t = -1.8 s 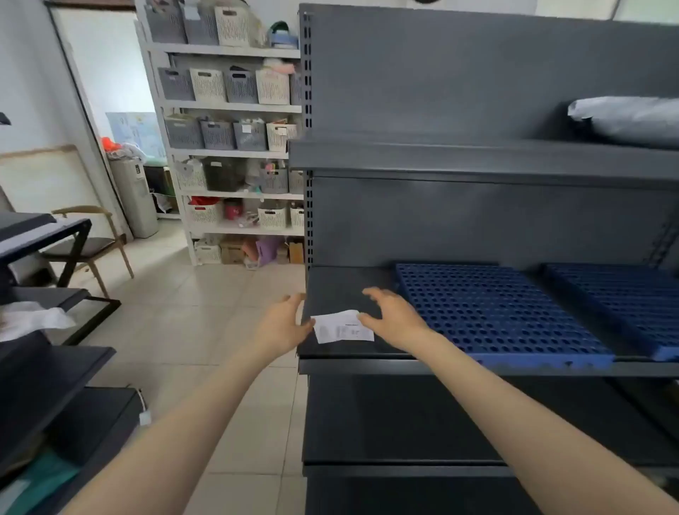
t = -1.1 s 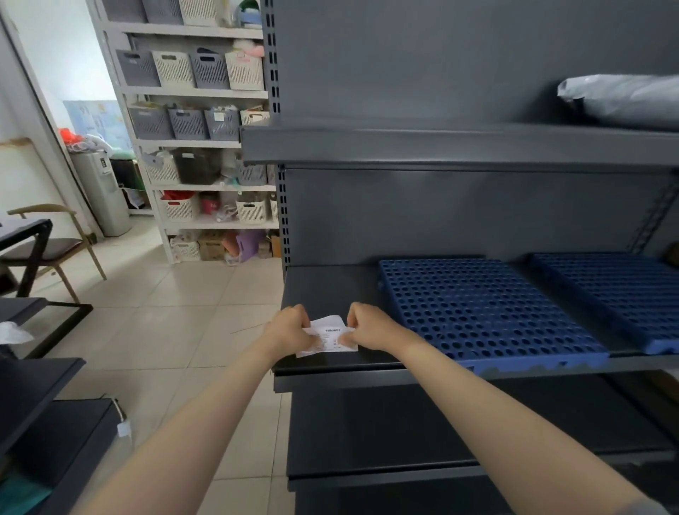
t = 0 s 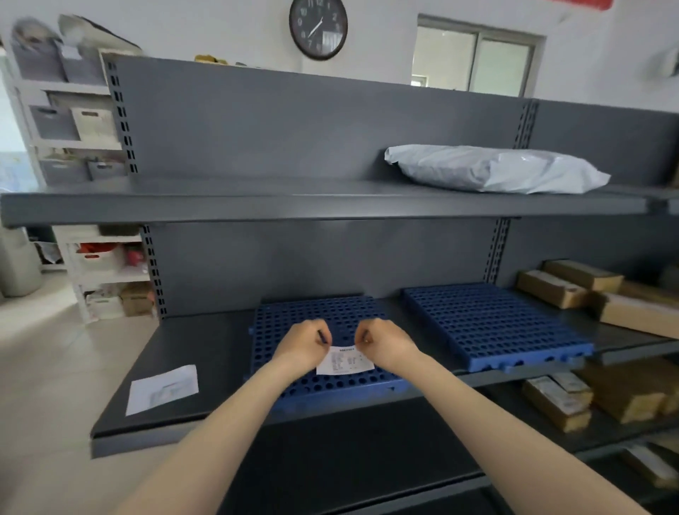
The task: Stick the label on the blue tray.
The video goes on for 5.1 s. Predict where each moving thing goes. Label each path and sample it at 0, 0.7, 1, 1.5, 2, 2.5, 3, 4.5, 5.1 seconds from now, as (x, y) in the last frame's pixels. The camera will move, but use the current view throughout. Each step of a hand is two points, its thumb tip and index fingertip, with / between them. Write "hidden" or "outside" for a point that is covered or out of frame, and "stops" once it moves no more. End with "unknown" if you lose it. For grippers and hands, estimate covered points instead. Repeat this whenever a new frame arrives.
larger white paper label: (162, 390) (162, 390) (162, 390) (162, 390) (161, 388) (198, 365) (447, 372) (536, 338) (536, 338)
left hand: (320, 342)/(331, 346) (293, 345)/(289, 322) (180, 366)/(176, 336) (137, 382)/(129, 362) (144, 379)/(136, 373) (175, 344)/(180, 342) (404, 338)/(413, 337) (521, 307)/(503, 286) outside
right hand: (365, 340)/(356, 346) (333, 339)/(329, 311) (249, 346)/(247, 312) (181, 365)/(191, 345) (185, 373)/(187, 366) (231, 339)/(221, 331) (468, 336)/(449, 324) (540, 313)/(529, 286) outside

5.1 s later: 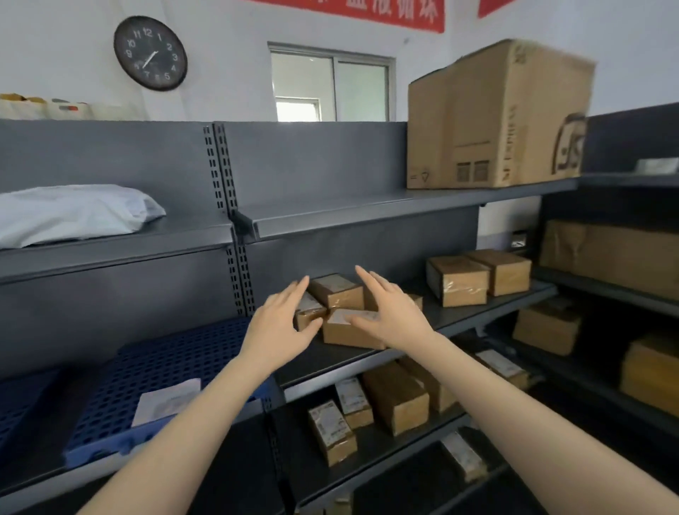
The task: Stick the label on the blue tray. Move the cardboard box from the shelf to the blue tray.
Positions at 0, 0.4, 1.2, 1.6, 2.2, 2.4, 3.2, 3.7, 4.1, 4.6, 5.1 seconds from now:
cardboard box marked 2618 with extra handwriting: (457, 280) (457, 280) (457, 280) (457, 280) (457, 280) (453, 275) (469, 269) (533, 249) (621, 282) (666, 423) outside
cardboard box marked 2618 with side sticker: (499, 271) (499, 271) (499, 271) (499, 271) (499, 271) (501, 266) (516, 263) (597, 245) outside outside (480, 342)
left hand: (322, 315)/(306, 270) (481, 306)/(461, 263) (520, 266)/(493, 244) (518, 263)/(486, 245) (497, 272)/(452, 259) (488, 281)/(452, 265) (501, 273)/(468, 257) (574, 260)/(537, 232) outside/(652, 262) outside outside
right hand: (346, 311)/(357, 260) (531, 311)/(544, 257) (551, 262)/(556, 232) (527, 260)/(528, 240) (494, 266)/(498, 253) (498, 268)/(500, 254) (520, 266)/(515, 253) (612, 250)/(599, 232) outside outside (529, 393)/(472, 307)

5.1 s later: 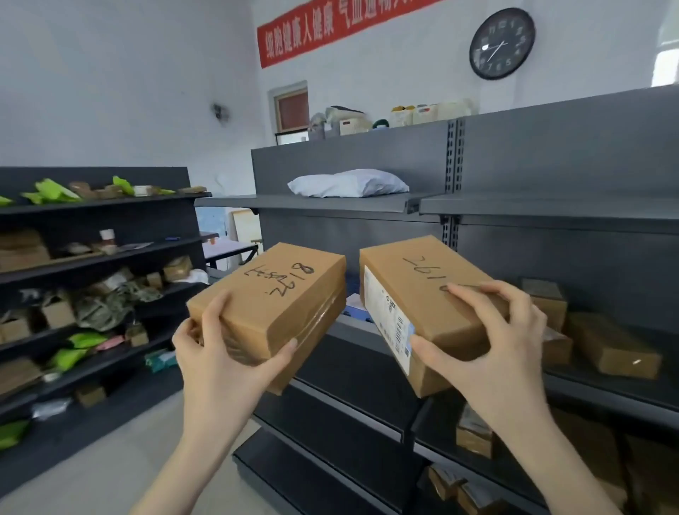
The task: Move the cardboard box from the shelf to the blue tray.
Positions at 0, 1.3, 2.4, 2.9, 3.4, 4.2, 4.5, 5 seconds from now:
cardboard box marked 2618 with extra handwriting: (272, 305) (211, 254) (270, 253) (269, 258) stops
cardboard box marked 2618 with side sticker: (428, 308) (274, 268) (306, 261) stops
left hand: (296, 349)/(233, 289) (210, 263)/(188, 239) (272, 257)/(257, 242) (264, 247)/(251, 232) (262, 255)/(258, 234) (437, 387)/(426, 321) (568, 465)/(525, 371) outside/(678, 415)
right hand: (415, 346)/(449, 287) (243, 269)/(270, 253) (280, 255)/(305, 250) (275, 251)/(306, 239) (273, 265)/(309, 250) (479, 460)/(641, 496) outside outside

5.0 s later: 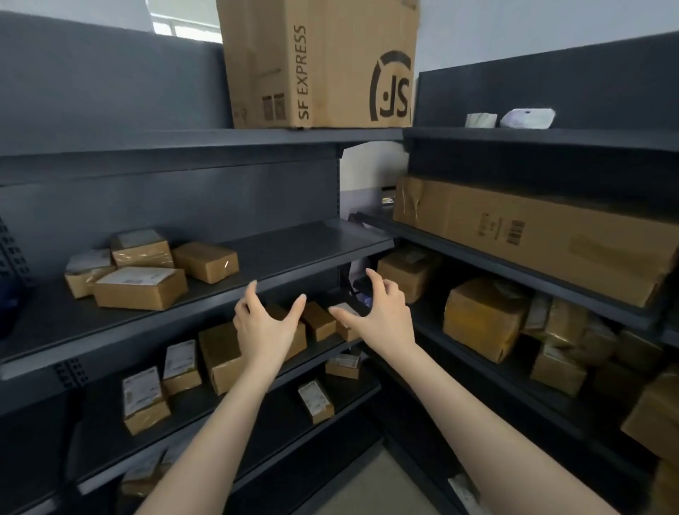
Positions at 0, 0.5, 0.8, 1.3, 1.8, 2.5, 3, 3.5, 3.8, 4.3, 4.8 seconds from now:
taped cardboard box with side sticker: (222, 356) (222, 356) (222, 356) (222, 356) (222, 356) (231, 348) (248, 353) (298, 333) (330, 287) (262, 214) hidden
cardboard box marked 2617: (289, 333) (289, 333) (289, 333) (289, 333) (289, 333) (276, 329) (300, 330) (359, 303) (416, 250) (437, 164) (171, 292)
left hand: (301, 296)/(253, 280) (306, 288)/(260, 282) (302, 289)/(251, 285) (302, 325)/(256, 326) (270, 348)/(234, 346) (258, 348)/(223, 346) (277, 345)/(237, 349) (337, 320)/(286, 319) (384, 272)/(321, 256) (369, 203)/(207, 79) unknown
right hand: (333, 303)/(370, 265) (333, 282)/(357, 252) (329, 281)/(343, 249) (330, 315)/(335, 288) (303, 340)/(309, 315) (267, 344)/(280, 319) (292, 341)/(302, 314) (362, 310)/(361, 279) (439, 265)/(419, 222) (475, 189)/(453, 122) (208, 408)/(209, 209)

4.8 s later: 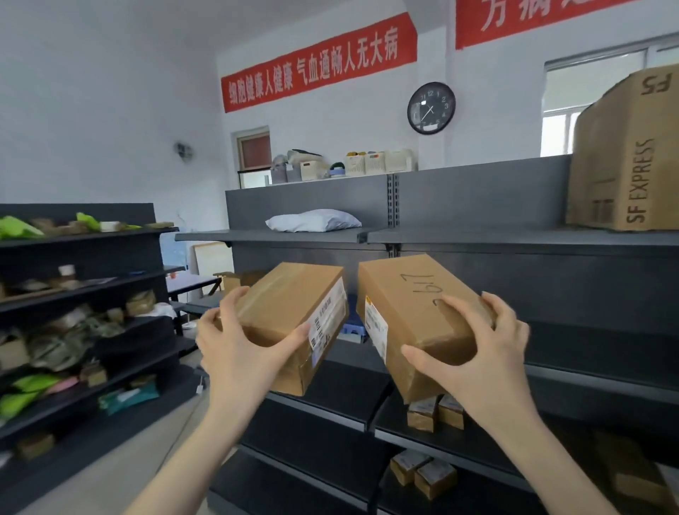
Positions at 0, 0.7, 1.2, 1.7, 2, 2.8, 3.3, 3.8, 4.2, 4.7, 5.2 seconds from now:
taped cardboard box with side sticker: (290, 319) (207, 280) (196, 280) (222, 263) (230, 261) stops
cardboard box marked 2617: (419, 319) (283, 277) (262, 283) (254, 265) (264, 264) stops
left hand: (310, 326)/(247, 283) (217, 281)/(182, 262) (204, 280)/(178, 268) (230, 263)/(213, 255) (238, 259)/(222, 253) (227, 266)/(215, 254) (267, 273)/(257, 257) (383, 301)/(375, 273) (537, 339)/(521, 300) (664, 346)/(628, 308) outside/(645, 387)
right hand: (408, 355)/(444, 292) (268, 287)/(292, 260) (243, 289)/(268, 270) (232, 264)/(256, 256) (239, 262)/(265, 255) (236, 268)/(262, 254) (272, 275)/(301, 259) (393, 313)/(438, 297) (558, 363)/(644, 353) outside outside

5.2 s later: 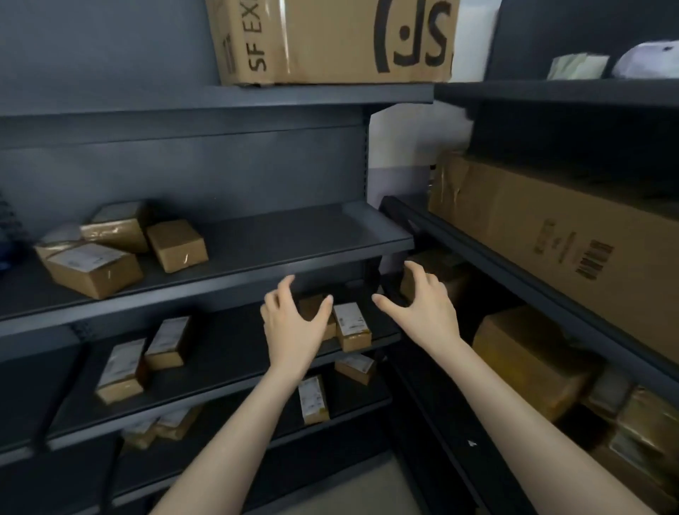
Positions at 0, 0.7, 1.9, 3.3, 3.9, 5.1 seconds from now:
small plain cardboard box: (316, 315) (318, 316) (329, 309) outside outside outside
small cardboard box with white shipping sticker: (352, 325) (350, 324) (378, 307) outside outside outside
left hand: (329, 294)/(294, 272) (335, 318)/(311, 308) (351, 315)/(325, 301) unknown
right hand: (376, 292)/(408, 258) (345, 327)/(362, 304) (374, 316)/(389, 292) outside outside outside

